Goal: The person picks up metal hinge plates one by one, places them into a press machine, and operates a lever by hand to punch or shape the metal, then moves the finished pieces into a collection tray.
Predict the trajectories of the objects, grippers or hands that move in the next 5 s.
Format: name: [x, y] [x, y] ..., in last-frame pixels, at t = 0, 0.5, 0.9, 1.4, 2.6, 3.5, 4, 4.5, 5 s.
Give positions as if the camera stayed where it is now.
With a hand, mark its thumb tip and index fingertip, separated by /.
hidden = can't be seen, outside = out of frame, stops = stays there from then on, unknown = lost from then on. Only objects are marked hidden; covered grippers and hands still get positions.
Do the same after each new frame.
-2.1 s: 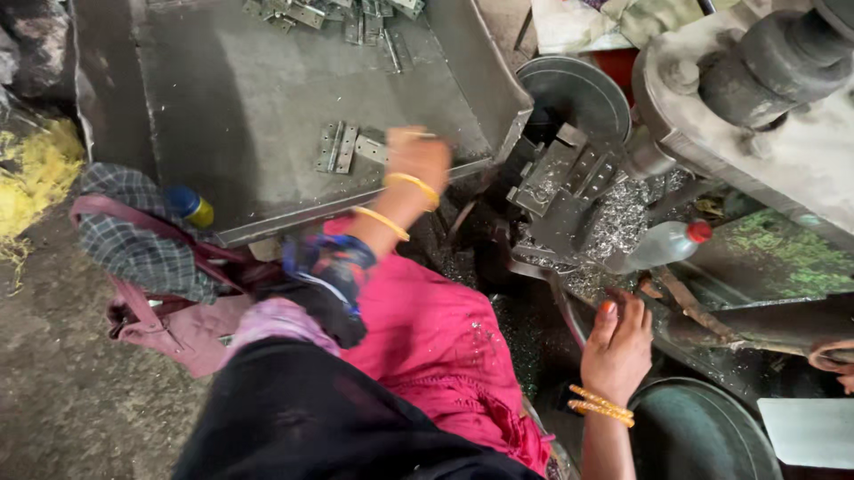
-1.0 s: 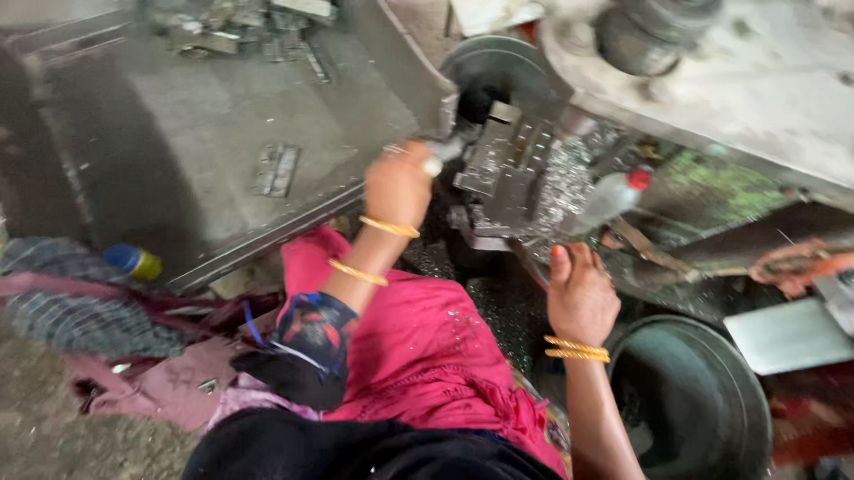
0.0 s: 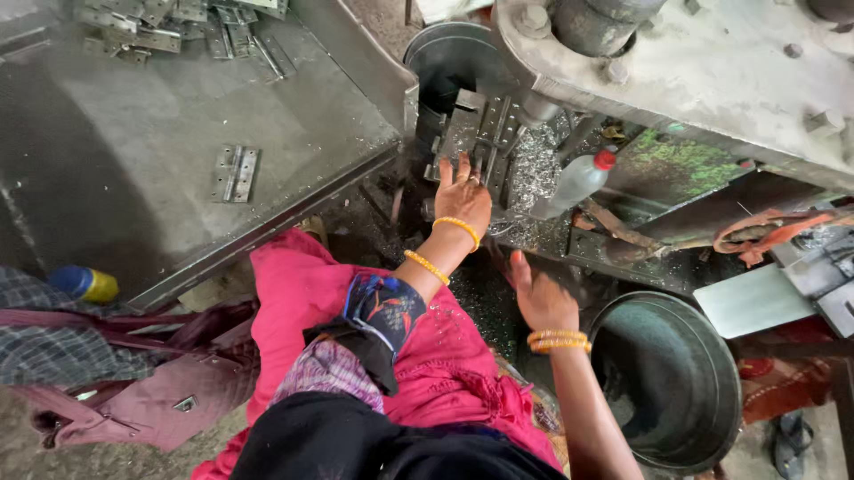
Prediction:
bent metal press lever: [502, 264] [502, 266] [503, 261] [489, 273] [500, 254] [495, 276] [484, 280] [494, 278] [496, 257]
steel hinge: [491, 141] [495, 120] [500, 118] [500, 127] [478, 173] [494, 143] [495, 130] hidden hidden
steel hinge: [235, 175] [235, 175] [235, 175] [235, 175] [235, 175] [235, 175] [235, 175] [210, 172] [431, 122]
left hand: [480, 201]/[476, 179] [481, 181]/[482, 164] [480, 170]/[482, 153] [480, 166]/[481, 149] [473, 196]/[472, 176] [478, 181]/[474, 173] [483, 170]/[477, 158] [220, 178]/[203, 168] [410, 139]/[408, 141]
right hand: [519, 264]/[535, 294] [526, 260]/[539, 288] [527, 258]/[537, 289] [503, 292]/[510, 307] [521, 248]/[532, 255] [518, 282]/[528, 314] [495, 297]/[497, 314] [522, 260]/[528, 256] [516, 270]/[520, 270]

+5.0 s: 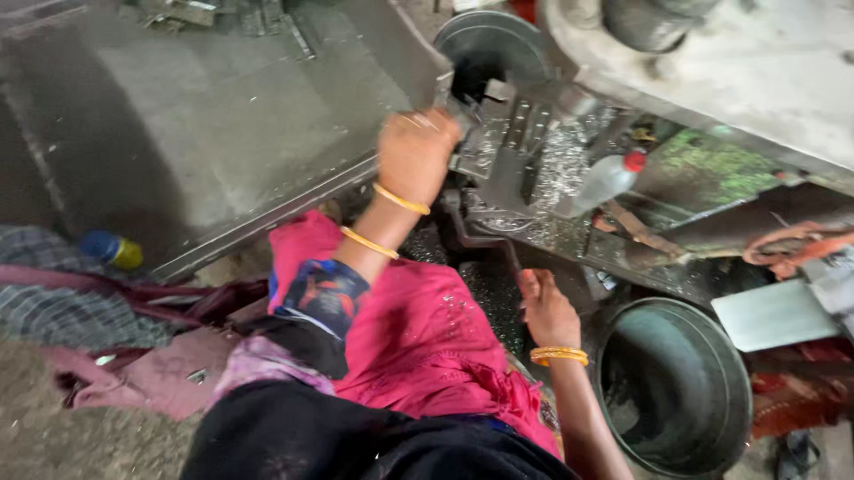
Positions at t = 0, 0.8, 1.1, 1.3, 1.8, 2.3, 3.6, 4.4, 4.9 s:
bent metal press lever: [512, 259] [515, 254] [507, 259] [518, 261] [508, 269] [503, 279] [534, 263] [503, 269] [507, 263]
steel hinge: [460, 120] [510, 167] [515, 141] [525, 135] [523, 125] [516, 132] [506, 204] [507, 154] [509, 142]
left hand: [434, 136]/[432, 138] [505, 205]/[496, 200] [507, 195]/[504, 171] [503, 201]/[497, 183] [504, 178]/[505, 160] [504, 197]/[507, 177] [496, 223]/[508, 208] [502, 186]/[496, 176] [495, 173]/[499, 155]
right hand: [532, 273]/[536, 274] [524, 267]/[537, 277] [531, 276]/[531, 294] [533, 267]/[539, 292] [527, 274]/[534, 307] [512, 297]/[522, 317] [577, 241]/[575, 234] [511, 295]/[520, 309] [522, 275]/[522, 300]

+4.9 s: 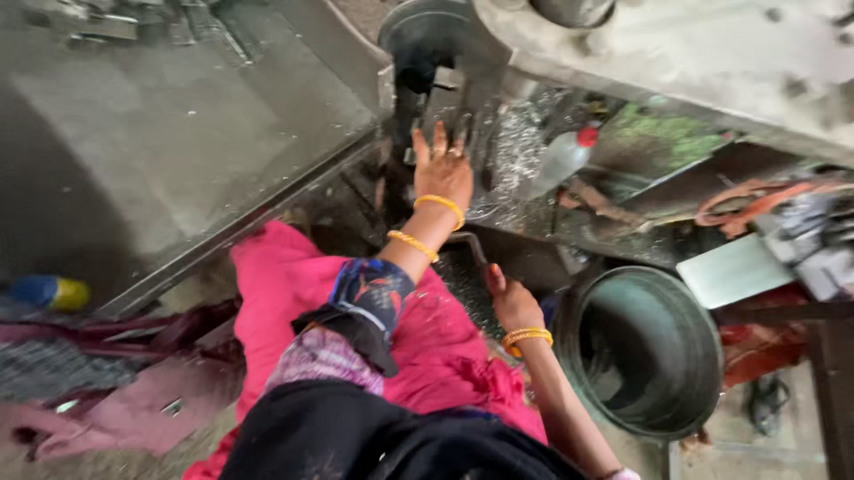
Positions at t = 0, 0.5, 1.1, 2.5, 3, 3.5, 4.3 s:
steel hinge: [464, 135] [473, 137] [474, 115] hidden hidden hidden hidden
bunch of steel hinges: hidden hidden hidden [188, 13] [219, 165] stops
left hand: [457, 166]/[460, 148] [462, 171]/[460, 163] [462, 147]/[460, 131] [269, 81]/[248, 51] [222, 64]/[186, 32] [266, 138]/[241, 118] [267, 124]/[235, 115]
right hand: [494, 265]/[499, 289] [508, 267]/[520, 295] [485, 289]/[494, 308] unknown

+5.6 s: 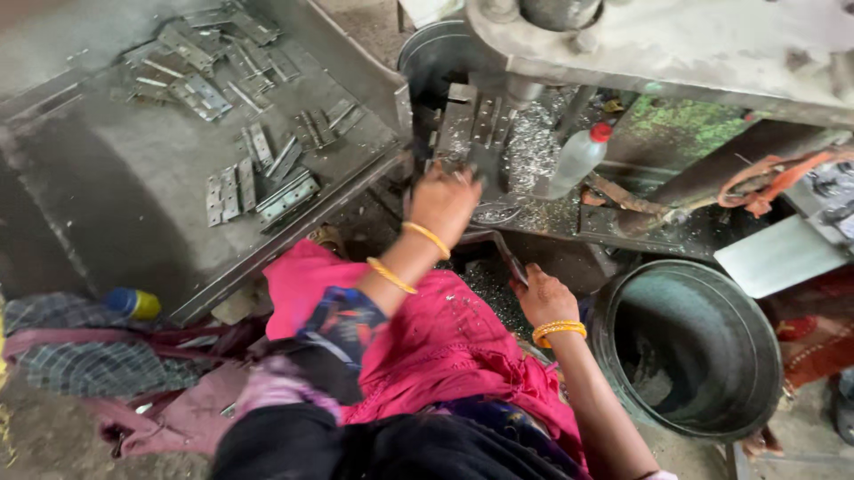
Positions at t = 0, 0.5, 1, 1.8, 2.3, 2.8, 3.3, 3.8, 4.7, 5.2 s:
bent metal press lever: [506, 253] [505, 245] [505, 253] [506, 259] [502, 271] [506, 248] [504, 244] [503, 264] stops
steel hinge: [463, 173] [481, 154] [486, 146] [490, 131] [490, 131] [476, 195] [474, 182] [482, 158] [494, 141] [491, 135]
left hand: [472, 190]/[471, 179] [474, 183]/[473, 170] [489, 174]/[482, 165] [484, 158]/[483, 146] [479, 162]/[482, 146] [474, 217]/[482, 207] [478, 202]/[476, 193] [486, 181]/[484, 161] [485, 173]/[482, 160] [486, 168]/[480, 156]
right hand: [513, 282]/[530, 275] [518, 273]/[537, 270] [518, 287]/[536, 285] [514, 288]/[532, 302] [506, 298]/[526, 309] [510, 268]/[532, 273] [509, 267]/[535, 266] [508, 293]/[528, 302] [517, 283]/[539, 287] [520, 285]/[544, 296]

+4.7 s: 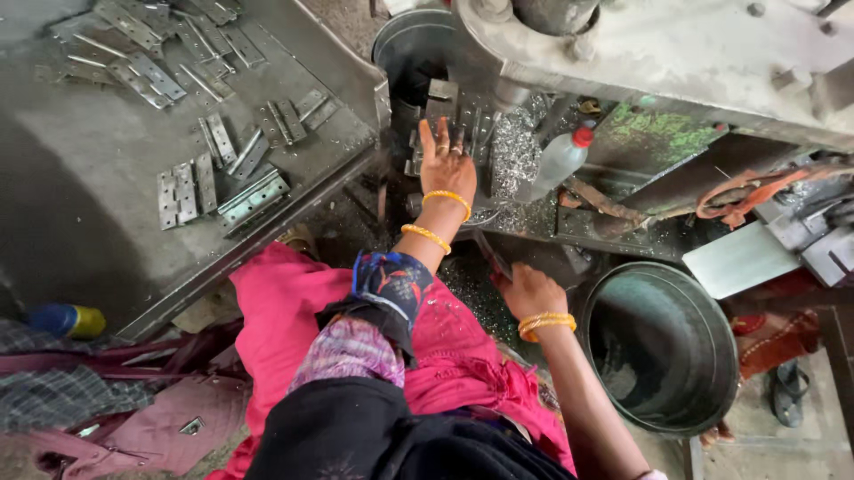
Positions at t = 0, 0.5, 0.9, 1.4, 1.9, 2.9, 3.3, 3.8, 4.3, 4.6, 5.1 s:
bent metal press lever: [488, 251] [487, 255] [489, 258] [485, 256] [487, 258] [491, 261] [486, 255] [482, 254] [479, 244] [483, 254] [482, 234]
steel hinge: [286, 121] [286, 121] [286, 121] [286, 121] [286, 121] [283, 115] [280, 95] [460, 161] [456, 134] [455, 145] [461, 171]
left hand: [463, 165]/[459, 151] [463, 159]/[456, 145] [438, 161]/[439, 141] [239, 193]/[228, 184] [248, 172]/[236, 167] [301, 131]/[290, 117] [284, 111]/[284, 97] [469, 204]/[471, 183] [447, 182]/[441, 171] [444, 171]/[441, 157] [459, 203]/[468, 172]
right hand: [496, 278]/[518, 280] [498, 280]/[522, 289] [493, 292]/[511, 294] [494, 283]/[517, 279] [494, 282]/[516, 283] [496, 283]/[517, 290] [491, 281]/[513, 288] [485, 281]/[507, 283] [483, 278]/[508, 282] [485, 276]/[507, 278] [486, 252]/[512, 249]

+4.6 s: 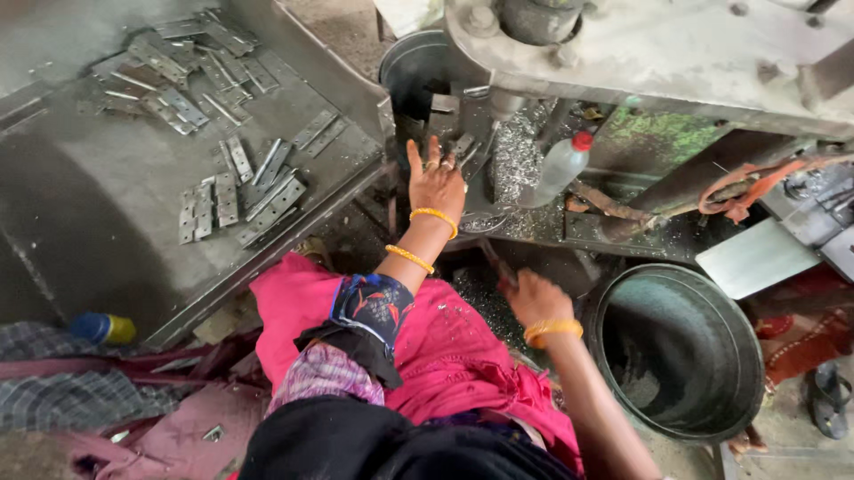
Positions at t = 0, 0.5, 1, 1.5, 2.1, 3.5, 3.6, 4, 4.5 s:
bent metal press lever: [492, 257] [491, 237] [489, 238] [492, 230] [492, 244] [479, 267] [475, 259] [464, 243] [482, 254]
steel hinge: [460, 152] [467, 175] [394, 104] [400, 81] [469, 179] [439, 130] [446, 148] [440, 194] [456, 193]
left hand: [451, 178]/[448, 165] [466, 207]/[475, 177] [385, 136]/[387, 117] [396, 116]/[400, 111] [472, 206]/[467, 182] [444, 159]/[450, 138] [441, 178]/[451, 151] [444, 205]/[437, 194] [455, 218]/[454, 190]
right hand: [495, 279]/[518, 281] [495, 254]/[521, 252] [496, 255]/[525, 257] [499, 254]/[527, 256] [492, 260]/[521, 261] [484, 292]/[497, 303] [488, 283]/[501, 286] [484, 270]/[488, 268] [486, 277]/[506, 270]

